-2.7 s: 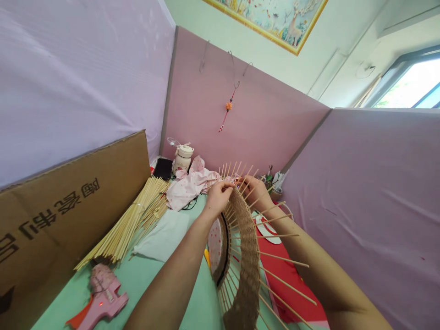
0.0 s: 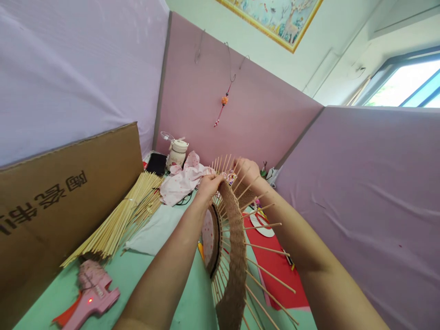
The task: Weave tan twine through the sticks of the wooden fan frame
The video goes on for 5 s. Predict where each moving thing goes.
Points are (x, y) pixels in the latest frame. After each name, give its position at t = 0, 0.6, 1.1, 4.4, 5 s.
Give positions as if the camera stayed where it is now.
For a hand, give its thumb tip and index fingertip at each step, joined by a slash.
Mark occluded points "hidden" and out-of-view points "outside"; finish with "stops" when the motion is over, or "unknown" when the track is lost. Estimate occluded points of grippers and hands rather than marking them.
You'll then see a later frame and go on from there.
woven wooden stick fan frame: (228, 238) (228, 238) (228, 239) (164, 167) (176, 161)
tan twine strand: (230, 171) hidden hidden (210, 244) (290, 203)
left hand: (225, 178)/(222, 183) (225, 179)/(225, 182) (225, 179)/(224, 182) (177, 210)/(172, 203) (177, 235)/(154, 221)
right hand: (235, 166)/(234, 169) (227, 174)/(222, 175) (224, 176)/(223, 177) (221, 151)/(221, 156) (293, 200)/(285, 201)

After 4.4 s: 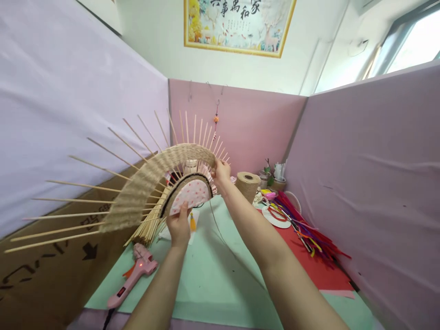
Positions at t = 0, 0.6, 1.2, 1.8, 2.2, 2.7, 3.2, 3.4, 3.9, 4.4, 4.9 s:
woven wooden stick fan frame: (175, 174) (174, 164) (201, 167) (214, 194) (215, 203) (227, 214) (222, 211) stops
tan twine strand: (219, 229) (265, 182) (321, 228) (318, 267) (317, 277) (312, 284) (321, 284) (328, 276) (334, 244) (287, 281) (258, 236)
left hand: (187, 201)/(185, 199) (179, 204)/(168, 199) (199, 205)/(192, 204) (201, 218)/(201, 214) (199, 220)/(199, 217) (225, 221)/(225, 209) (248, 214)/(254, 209) (257, 211)/(255, 214) (265, 216)/(252, 218) (262, 212)/(251, 215) (258, 211)/(252, 214)
right hand: (215, 156)/(216, 160) (265, 178)/(264, 182) (327, 231)/(321, 235) (322, 269)/(320, 275) (320, 278)/(320, 287) (317, 286)/(317, 294) (325, 289)/(325, 295) (334, 280)/(336, 287) (339, 244)/(339, 250) (287, 289)/(291, 300) (258, 245)/(255, 230)

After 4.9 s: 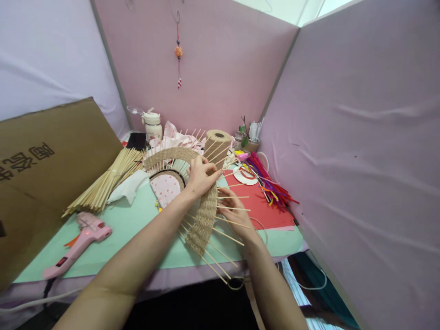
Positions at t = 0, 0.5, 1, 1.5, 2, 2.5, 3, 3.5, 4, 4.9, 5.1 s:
woven wooden stick fan frame: (181, 171) (182, 170) (183, 171) (182, 170) (182, 169) (182, 169) (182, 168) (181, 156) (186, 153) stops
tan twine strand: (220, 194) (223, 199) (223, 198) (234, 204) (256, 198) (257, 201) (227, 223) (234, 200) (237, 198) (240, 196) (246, 193)
left hand: (223, 170)/(217, 174) (222, 169)/(219, 172) (218, 187)/(222, 188) (222, 188)/(222, 188) (220, 186)/(221, 187) (220, 185)/(221, 187) (222, 183)/(220, 183) (220, 160)/(219, 162) (224, 155)/(223, 156) (222, 164)/(231, 162) (224, 163)/(232, 158)
right hand: (217, 203)/(218, 190) (221, 201)/(216, 195) (223, 202)/(219, 196) (236, 205)/(234, 205) (260, 199)/(257, 201) (261, 202)/(259, 204) (228, 228)/(225, 230) (237, 202)/(233, 200) (238, 199)/(234, 196) (242, 198)/(238, 195) (247, 195)/(243, 192)

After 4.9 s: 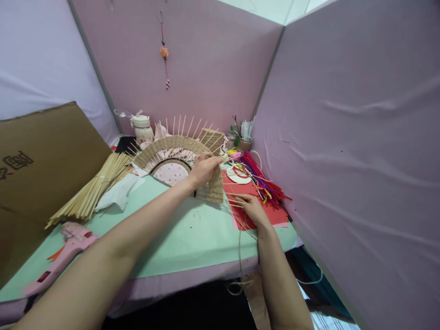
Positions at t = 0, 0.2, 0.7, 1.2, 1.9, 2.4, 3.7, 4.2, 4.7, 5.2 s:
tan twine strand: (233, 196) (239, 193) (246, 185) (250, 174) (244, 193) (234, 204) (250, 195) (237, 208) stops
left hand: (214, 165)/(222, 163) (215, 164)/(223, 159) (219, 169)/(223, 169) (224, 169)/(223, 169) (223, 170)/(224, 166) (217, 177)/(227, 177) (217, 189)/(223, 182) (216, 190)/(224, 180) (213, 195)/(224, 191) (213, 203)/(225, 192)
right hand: (234, 198)/(231, 195) (240, 195)/(236, 192) (248, 186)/(246, 186) (254, 174)/(251, 174) (246, 194)/(243, 194) (234, 204)/(228, 206) (251, 196)/(249, 199) (239, 208)/(236, 209) (238, 209)/(234, 210) (240, 212)/(233, 210)

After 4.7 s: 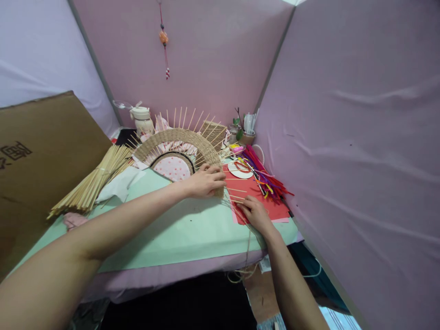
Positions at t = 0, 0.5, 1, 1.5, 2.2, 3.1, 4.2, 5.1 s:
woven wooden stick fan frame: (178, 148) (179, 149) (179, 149) (179, 148) (175, 142) (171, 142) (169, 146) (171, 152)
tan twine strand: (235, 203) (234, 202) (247, 204) (222, 209) (224, 201) (249, 189) (223, 180) (220, 185)
left hand: (214, 189)/(224, 185) (213, 197)/(225, 186) (215, 195)/(226, 187) (216, 192)/(227, 177) (220, 178)/(228, 172) (211, 187)/(222, 185) (207, 198)/(217, 196) (214, 199)/(219, 199)
right hand: (239, 203)/(234, 204) (240, 207)/(233, 204) (250, 206)/(245, 206) (224, 217)/(217, 210) (228, 213)/(221, 203) (251, 192)/(249, 192) (214, 176)/(215, 181) (222, 180)/(220, 185)

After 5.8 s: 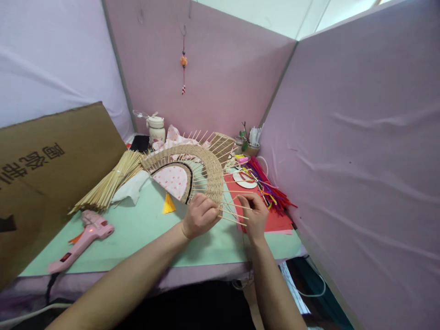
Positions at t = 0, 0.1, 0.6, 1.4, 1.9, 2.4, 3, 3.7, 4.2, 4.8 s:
tan twine strand: (238, 197) (241, 200) (229, 195) (255, 197) (229, 183) (225, 176) (224, 176) (252, 181) (233, 176) (222, 174)
left hand: (221, 209)/(218, 215) (221, 209)/(218, 215) (220, 212)/(226, 214) (220, 213)/(220, 216) (220, 216)/(223, 216) (218, 213)/(224, 211) (213, 209)/(227, 199) (213, 210)/(227, 204) (213, 212)/(228, 204) (208, 221)/(225, 214)
right hand: (240, 196)/(239, 199) (243, 199)/(243, 202) (230, 192)/(230, 198) (259, 200)/(254, 196) (231, 181)/(229, 185) (227, 177)/(226, 178) (225, 177)/(225, 179) (254, 182)/(251, 184) (233, 176)/(232, 179) (213, 172)/(217, 172)

